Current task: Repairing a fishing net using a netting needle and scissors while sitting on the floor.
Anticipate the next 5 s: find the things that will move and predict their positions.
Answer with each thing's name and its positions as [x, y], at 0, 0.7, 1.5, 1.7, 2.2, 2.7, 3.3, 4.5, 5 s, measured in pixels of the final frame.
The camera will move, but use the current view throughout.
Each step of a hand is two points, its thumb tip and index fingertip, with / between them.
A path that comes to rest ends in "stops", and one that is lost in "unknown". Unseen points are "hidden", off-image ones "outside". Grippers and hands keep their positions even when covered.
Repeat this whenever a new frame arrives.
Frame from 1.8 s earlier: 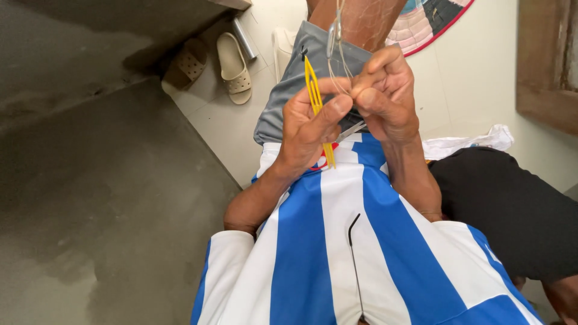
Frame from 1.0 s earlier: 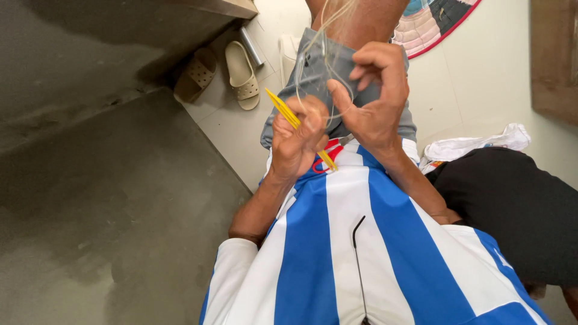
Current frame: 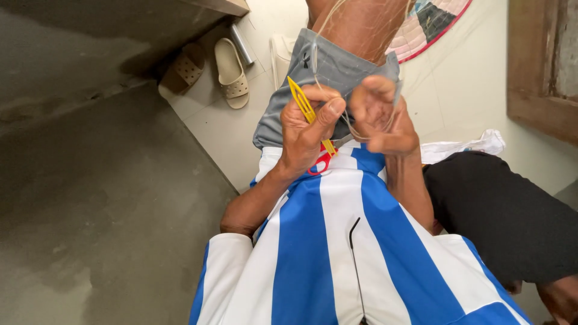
yellow netting needle: [311, 116] [297, 114] [324, 143] [311, 135] [338, 115] [349, 110] [350, 109] [411, 192] [326, 142]
clear fishing net with weighted line: [357, 63] [359, 61] [381, 57] [373, 57] [392, 47] [383, 46] [388, 41] [387, 61] [397, 51]
left hand: [339, 102]/[335, 96] [322, 100]/[320, 97] [325, 149]/[341, 110] [345, 132]/[342, 118] [353, 112]/[362, 96] [359, 105]/[362, 95] [365, 112]/[373, 104] [449, 232]/[463, 241] [309, 148]/[321, 138]
right hand: [368, 147]/[368, 76] [374, 94]/[360, 87] [369, 109]/[376, 108] [382, 110]/[388, 111] [386, 110]/[399, 108] [403, 118]/[413, 114] [403, 121]/[406, 100] [371, 135]/[368, 128] [408, 114]/[405, 129]

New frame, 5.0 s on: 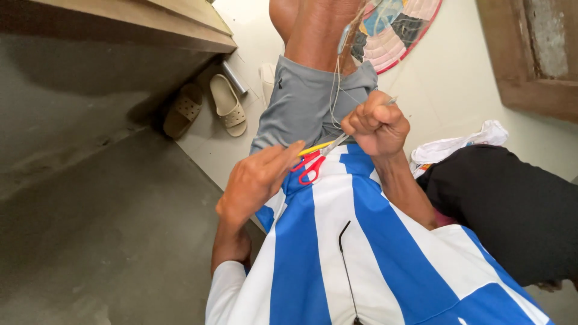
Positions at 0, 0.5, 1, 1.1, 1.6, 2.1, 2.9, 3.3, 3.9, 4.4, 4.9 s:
yellow netting needle: [305, 152] [221, 190] [269, 107] [279, 114] [272, 103] [339, 29] [397, 115] [345, 211] [355, 176] [381, 196] [369, 138]
clear fishing net with weighted line: [357, 59] [353, 51] [342, 58] [339, 58] [346, 60] [367, 45] [356, 63] [372, 58] [386, 69] [372, 58] [374, 52]
left hand: [291, 160]/[300, 149] [238, 196]/[230, 192] [271, 115]/[293, 75] [300, 135]/[307, 95] [323, 84]/[352, 77] [379, 86]/[395, 88] [378, 148]/[394, 145] [352, 192]/[362, 200] [358, 160]/[369, 154] [388, 182]/[397, 181] [379, 129]/[412, 115]
right hand: [380, 113]/[382, 127] [378, 109]/[380, 123] [352, 124]/[342, 134] [347, 129]/[340, 140] [362, 134]/[356, 141] [384, 123]/[373, 135] [422, 105]/[418, 113] [443, 85]/[433, 85] [450, 92]/[440, 114] [390, 148]/[419, 155] [424, 112]/[417, 108]

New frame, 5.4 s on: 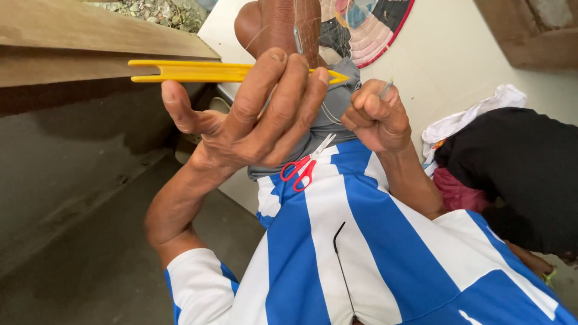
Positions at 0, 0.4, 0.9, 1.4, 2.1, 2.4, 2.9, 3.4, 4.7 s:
yellow netting needle: [237, 73] [243, 56] [313, 65] [321, 90] [295, 166] [237, 142] [210, 136] [304, 143] [273, 129]
clear fishing net with weighted line: [316, 41] [326, 42] [340, 43] [325, 42] [330, 62] [323, 56] [336, 54] [340, 58] [313, 74]
left hand: [317, 67]/[336, 67] [319, 57]/[333, 55] [340, 100]/[350, 97] [351, 108]/[360, 112] [300, 169]/[303, 162] [237, 147]/[246, 134] [188, 135]/[186, 104] [319, 143]/[322, 119] [293, 115]/[286, 116]
right hand: [372, 104]/[364, 110] [373, 109]/[360, 110] [361, 102]/[353, 108] [357, 102]/[353, 106] [411, 81]/[395, 87] [407, 83]/[397, 90] [410, 72]/[398, 73] [417, 73]/[408, 79] [412, 95]/[401, 80]

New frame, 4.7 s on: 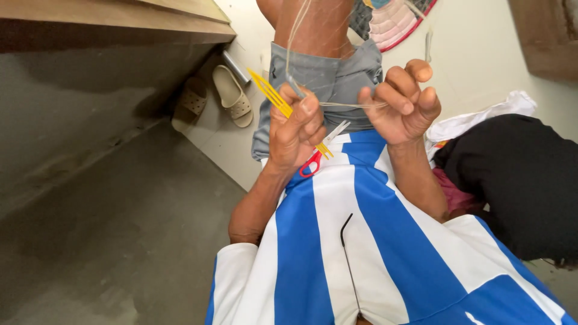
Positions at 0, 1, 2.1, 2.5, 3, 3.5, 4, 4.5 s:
yellow netting needle: [289, 113] [280, 134] [284, 153] [292, 168] [308, 183] [268, 178] [306, 155] [314, 172]
clear fishing net with weighted line: [339, 59] [313, 66] [328, 53] [327, 51] [323, 49] [323, 49] [318, 49] [318, 48]
left hand: [312, 100]/[304, 101] [307, 119]/[300, 122] [309, 141]/[312, 155] [308, 150]/[311, 149] [317, 162]/[331, 149] [283, 152]/[258, 135] [311, 131]/[324, 116] [324, 149]/[339, 136]
right hand: [438, 94]/[430, 77] [318, 132]/[312, 102] [322, 108]/[320, 102] [323, 103]/[320, 99] [321, 101]/[319, 98] [323, 102]/[320, 98] [317, 102]/[315, 97] [315, 99]/[312, 94]

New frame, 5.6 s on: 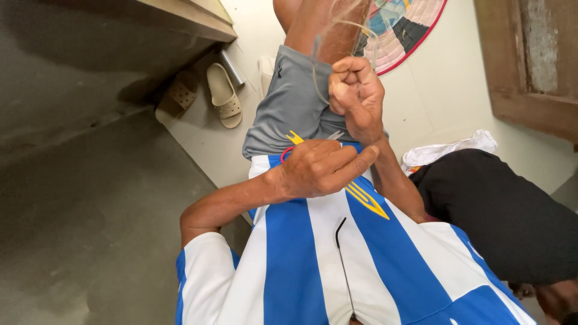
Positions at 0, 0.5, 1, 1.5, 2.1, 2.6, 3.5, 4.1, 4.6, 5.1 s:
yellow netting needle: [341, 179] [341, 206] [299, 107] [322, 88] [365, 98] [346, 108] [282, 82] [304, 110] [341, 220] [328, 184]
clear fishing net with weighted line: [341, 45] [380, 49] [379, 53] [362, 54] [354, 40] [368, 40] [355, 45] [353, 46] [352, 50] [358, 49]
left hand: [358, 149]/[372, 147] [368, 177]/[390, 177] [343, 109]/[331, 79] [345, 93]/[345, 81] [379, 118]/[396, 87] [360, 105]/[367, 78] [299, 103]/[284, 90] [321, 134]/[331, 126] [358, 223]/[364, 224] [338, 185]/[344, 188]
right hand: [337, 89]/[339, 67] [358, 113]/[365, 96] [391, 108]/[370, 117] [379, 111]/[360, 127] [358, 93]/[340, 107] [361, 83]/[347, 95] [353, 93]/[345, 91] [356, 96]/[346, 95] [361, 95]/[346, 97] [384, 101]/[366, 87]

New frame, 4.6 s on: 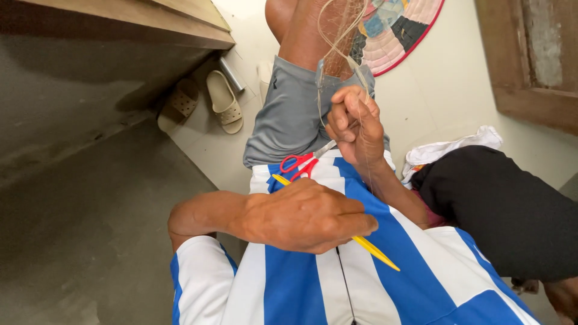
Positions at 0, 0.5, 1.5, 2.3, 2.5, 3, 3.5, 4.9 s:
yellow netting needle: [338, 224] [327, 186] [330, 184] [275, 162] [265, 184] [282, 99] [279, 88] [307, 102]
clear fishing net with weighted line: [341, 52] [347, 52] [340, 46] [317, 70] [307, 72] [335, 50] [340, 51] [373, 53]
left hand: [354, 226]/[361, 227] [338, 186]/[343, 189] [351, 187]/[368, 184] [289, 146]/[305, 143] [280, 174]/[295, 172] [298, 71]/[305, 68] [295, 66]/[305, 59] [292, 109]/[315, 73]
right hand: [353, 96]/[339, 99] [376, 102]/[358, 88] [358, 84]/[357, 100] [362, 90]/[327, 90] [340, 71]/[322, 67] [435, 76]/[433, 66] [391, 81]/[393, 74] [409, 93]/[403, 86]

